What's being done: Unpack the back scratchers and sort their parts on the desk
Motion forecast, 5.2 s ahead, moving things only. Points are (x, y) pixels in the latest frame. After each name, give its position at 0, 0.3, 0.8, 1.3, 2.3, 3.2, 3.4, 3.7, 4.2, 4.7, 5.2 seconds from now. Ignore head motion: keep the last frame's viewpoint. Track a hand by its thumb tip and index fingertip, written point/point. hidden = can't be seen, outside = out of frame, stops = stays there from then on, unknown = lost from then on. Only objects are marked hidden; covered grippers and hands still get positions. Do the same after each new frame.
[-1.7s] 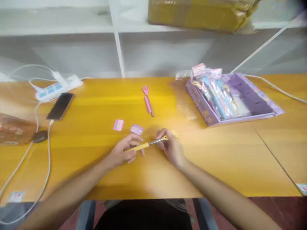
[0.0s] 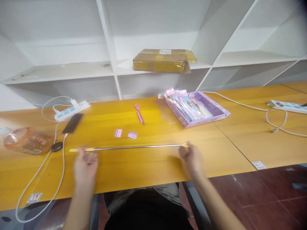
yellow telescopic back scratcher: (132, 147) (149, 149) (153, 152) (155, 152) (137, 157) (138, 156) (137, 156) (136, 156) (137, 150) (149, 150) (146, 152)
left hand: (82, 147)/(85, 152) (76, 148)/(78, 152) (83, 145)/(85, 149) (109, 152)/(111, 155) (129, 150)/(131, 157) (129, 150)/(131, 154) (127, 151)/(129, 156) (125, 153)/(127, 158) (78, 146)/(79, 153) (88, 148)/(89, 152) (80, 152)/(85, 153)
right hand: (197, 138)/(202, 154) (218, 141)/(226, 154) (217, 147)/(222, 156) (196, 142)/(193, 151) (151, 155)/(151, 169) (151, 154)/(151, 167) (151, 154)/(151, 168) (154, 151)/(154, 166) (198, 141)/(204, 154) (208, 144)/(211, 156) (208, 144)/(211, 157)

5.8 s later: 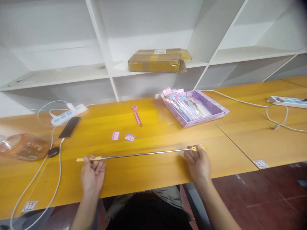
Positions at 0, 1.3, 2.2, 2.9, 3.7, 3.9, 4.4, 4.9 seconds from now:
yellow telescopic back scratcher: (141, 154) (138, 165) (137, 153) (147, 154) (146, 156) (148, 154) (144, 155) (142, 126)
left hand: (87, 154)/(95, 159) (128, 161)/(131, 166) (69, 157)/(72, 159) (75, 156)/(81, 158) (79, 157)/(82, 160) (107, 157)/(110, 158) (128, 156)/(132, 156) (135, 131)/(136, 134)
right hand: (195, 143)/(198, 154) (149, 161)/(156, 172) (205, 137)/(209, 151) (209, 143)/(208, 155) (211, 141)/(208, 153) (191, 141)/(188, 154) (162, 147)/(157, 158) (146, 123)/(150, 128)

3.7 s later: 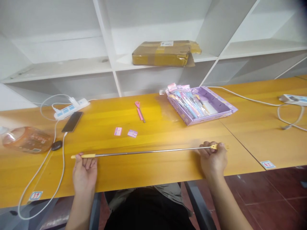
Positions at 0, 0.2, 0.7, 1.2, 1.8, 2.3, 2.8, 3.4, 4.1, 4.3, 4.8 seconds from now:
yellow telescopic back scratcher: (149, 151) (151, 150) (147, 151) (146, 121) (130, 115) (129, 115) (140, 125) (143, 127) (157, 121) (155, 123) (150, 129)
clear plastic sleeve: (166, 107) (166, 107) (166, 107) (166, 107) (166, 107) (164, 107) (131, 107) (114, 117) (112, 119) (111, 115) (117, 115)
left hand: (82, 150)/(84, 153) (109, 151)/(112, 153) (131, 151)/(134, 151) (138, 127)/(139, 129) (128, 121)/(132, 120) (128, 121)/(132, 123) (140, 138)/(143, 133) (141, 135)/(143, 139) (136, 129)/(137, 135) (134, 127)/(135, 132) (139, 130)/(138, 132)
right hand: (218, 139)/(214, 151) (197, 138)/(193, 151) (167, 143)/(161, 154) (150, 119)/(154, 123) (165, 118)/(165, 117) (167, 113)/(166, 113) (149, 133)/(142, 128) (147, 124)/(145, 121) (156, 118)/(153, 123) (151, 125)/(148, 127) (143, 131)/(146, 133)

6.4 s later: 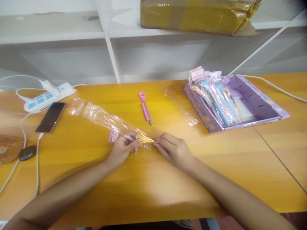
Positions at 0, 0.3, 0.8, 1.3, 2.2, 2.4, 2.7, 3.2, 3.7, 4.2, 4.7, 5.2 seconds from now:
yellow telescopic back scratcher: (155, 141) (151, 139) (139, 141) (136, 135) (120, 136) (119, 132) (123, 130) (123, 129) (128, 129) (127, 133) (128, 133) (130, 133)
clear plastic sleeve: (109, 123) (104, 121) (100, 129) (100, 126) (111, 127) (115, 126) (120, 125) (120, 125) (125, 125) (119, 124) (124, 126) (125, 126)
left hand: (141, 140)/(137, 143) (133, 135)/(130, 139) (138, 140)/(137, 149) (128, 130)/(130, 138) (148, 156)/(150, 156) (146, 152)/(146, 156) (146, 150)/(142, 157) (146, 148)/(144, 151) (145, 147)/(143, 146) (150, 166)/(146, 151) (149, 156)/(149, 151) (148, 158)/(150, 154)
right hand: (156, 144)/(152, 141) (158, 143)/(159, 142) (154, 148)/(155, 151) (163, 145)/(161, 141) (147, 157)/(154, 152) (150, 160)/(155, 151) (150, 159)/(151, 151) (153, 159)/(149, 151) (154, 160)/(151, 159) (149, 157)/(149, 155) (150, 156)/(151, 145) (150, 157)/(156, 159)

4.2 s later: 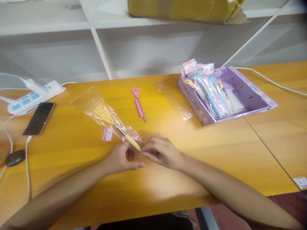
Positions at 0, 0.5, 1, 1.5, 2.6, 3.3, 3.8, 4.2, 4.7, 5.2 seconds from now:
yellow telescopic back scratcher: (120, 131) (121, 131) (124, 132) (126, 132) (136, 162) (131, 177) (130, 181) (132, 181) (134, 181) (138, 167)
clear plastic sleeve: (111, 123) (116, 125) (117, 124) (120, 124) (136, 166) (131, 175) (131, 177) (132, 177) (134, 175) (138, 169)
purple label card: (127, 138) (127, 138) (127, 138) (127, 138) hidden (143, 132) (147, 134) (151, 135) (153, 132) (151, 132)
left hand: (145, 163)/(141, 148) (144, 153)/(144, 148) (143, 155)/(144, 151) (142, 155)/(144, 152) (128, 139)/(124, 128) (128, 134)/(130, 138) (128, 132)/(122, 134) (131, 134)/(128, 135) (134, 140)/(139, 130) (135, 144)/(140, 128)
right hand: (143, 154)/(143, 152) (144, 153)/(145, 142) (144, 154)/(151, 156) (145, 151)/(149, 157) (150, 150)/(142, 152) (141, 145)/(139, 131) (146, 139)/(148, 130) (150, 137)/(147, 130) (156, 133)/(154, 122) (158, 133)/(151, 132)

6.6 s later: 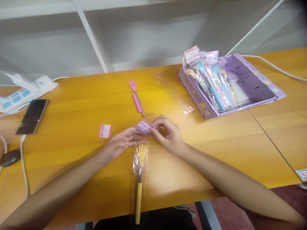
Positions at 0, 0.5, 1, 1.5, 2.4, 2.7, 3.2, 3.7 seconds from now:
yellow telescopic back scratcher: (140, 181) (140, 187) (140, 185) (140, 186) (140, 185) (140, 185) (140, 190) (140, 193)
clear plastic sleeve: (140, 178) (140, 180) (140, 180) (140, 181) (140, 181) (140, 180) (140, 183) (140, 185)
purple label card: (144, 127) (143, 132) (143, 132) (141, 134) (141, 139) (142, 139) (140, 141) (138, 146)
left hand: (131, 141)/(143, 131) (130, 140)/(143, 129) (128, 139)/(142, 127) (130, 140)/(143, 127) (129, 140)/(142, 126) (132, 143)/(142, 126) (141, 148)/(144, 136) (140, 146)/(141, 140)
right hand: (151, 129)/(152, 128) (150, 131)/(148, 130) (149, 132)/(148, 131) (149, 134)/(146, 133) (149, 138)/(145, 134) (147, 133)/(146, 128) (145, 142)/(143, 141) (145, 152)/(141, 148)

